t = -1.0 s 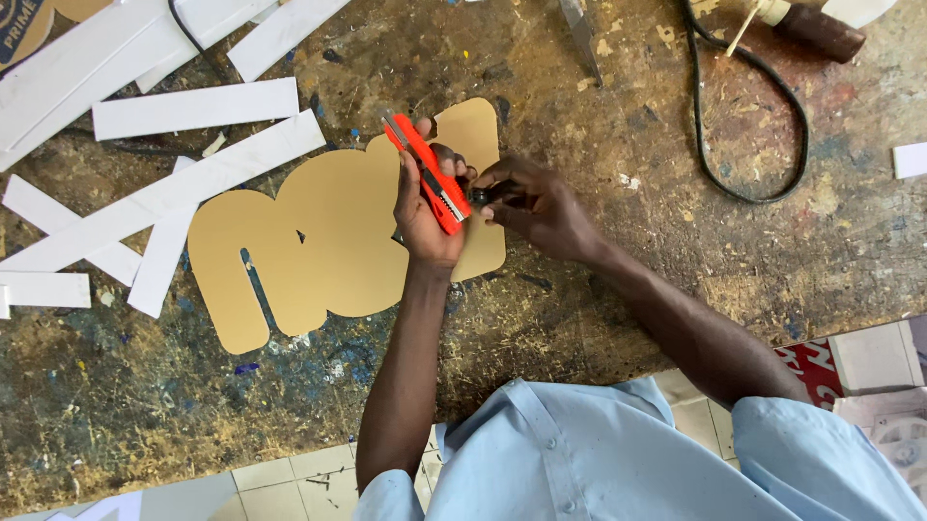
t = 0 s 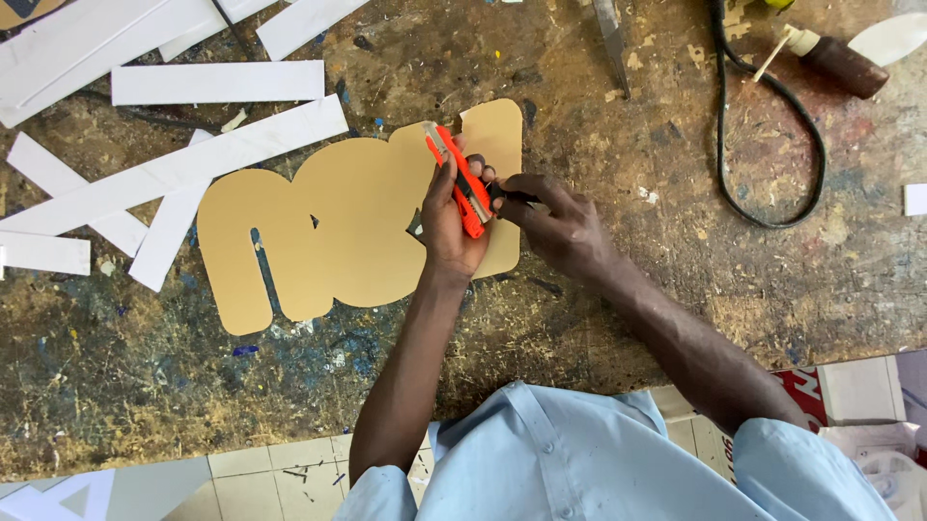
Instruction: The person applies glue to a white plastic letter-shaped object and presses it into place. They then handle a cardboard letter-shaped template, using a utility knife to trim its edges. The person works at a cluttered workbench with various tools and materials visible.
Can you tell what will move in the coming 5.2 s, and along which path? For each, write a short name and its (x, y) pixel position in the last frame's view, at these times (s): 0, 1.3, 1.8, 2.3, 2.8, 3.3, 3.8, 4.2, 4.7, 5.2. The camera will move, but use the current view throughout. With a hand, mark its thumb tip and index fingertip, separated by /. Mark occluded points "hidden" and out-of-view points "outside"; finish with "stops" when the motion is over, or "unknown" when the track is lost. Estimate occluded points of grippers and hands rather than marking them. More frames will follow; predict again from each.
orange utility knife: (459, 179) (477, 184) (513, 186) (549, 134) (575, 147) (572, 147) stops
left hand: (447, 164)/(464, 145) (470, 185)/(481, 161) (512, 179)/(520, 165) (494, 158)/(493, 137) (505, 129)/(513, 123) stops
right hand: (529, 212)/(497, 217) (531, 210)/(495, 199) (543, 188)/(507, 221) (560, 151)/(542, 111) (590, 161)/(573, 132) (582, 164)/(569, 132) (586, 162)/(569, 128) (586, 162)/(567, 128) (586, 161)/(569, 132) (577, 159)/(559, 127)

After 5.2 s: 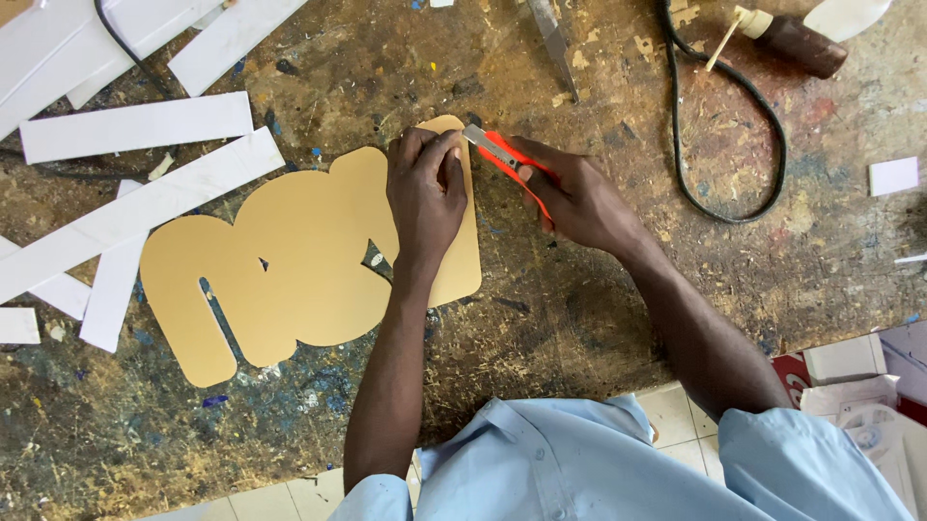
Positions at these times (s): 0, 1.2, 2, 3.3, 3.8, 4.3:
orange utility knife: (514, 168) (517, 164) (517, 164) (511, 160) (547, 122) (555, 121)
left hand: (452, 151)/(462, 145) (455, 153)/(469, 146) (453, 154)/(461, 137) (453, 156)/(462, 137) (443, 143)/(453, 106) (445, 131)/(456, 129)
right hand: (527, 177)/(506, 143) (530, 188)/(511, 149) (525, 175)/(508, 142) (518, 185)/(497, 142) (544, 147)/(540, 109) (555, 143)/(560, 117)

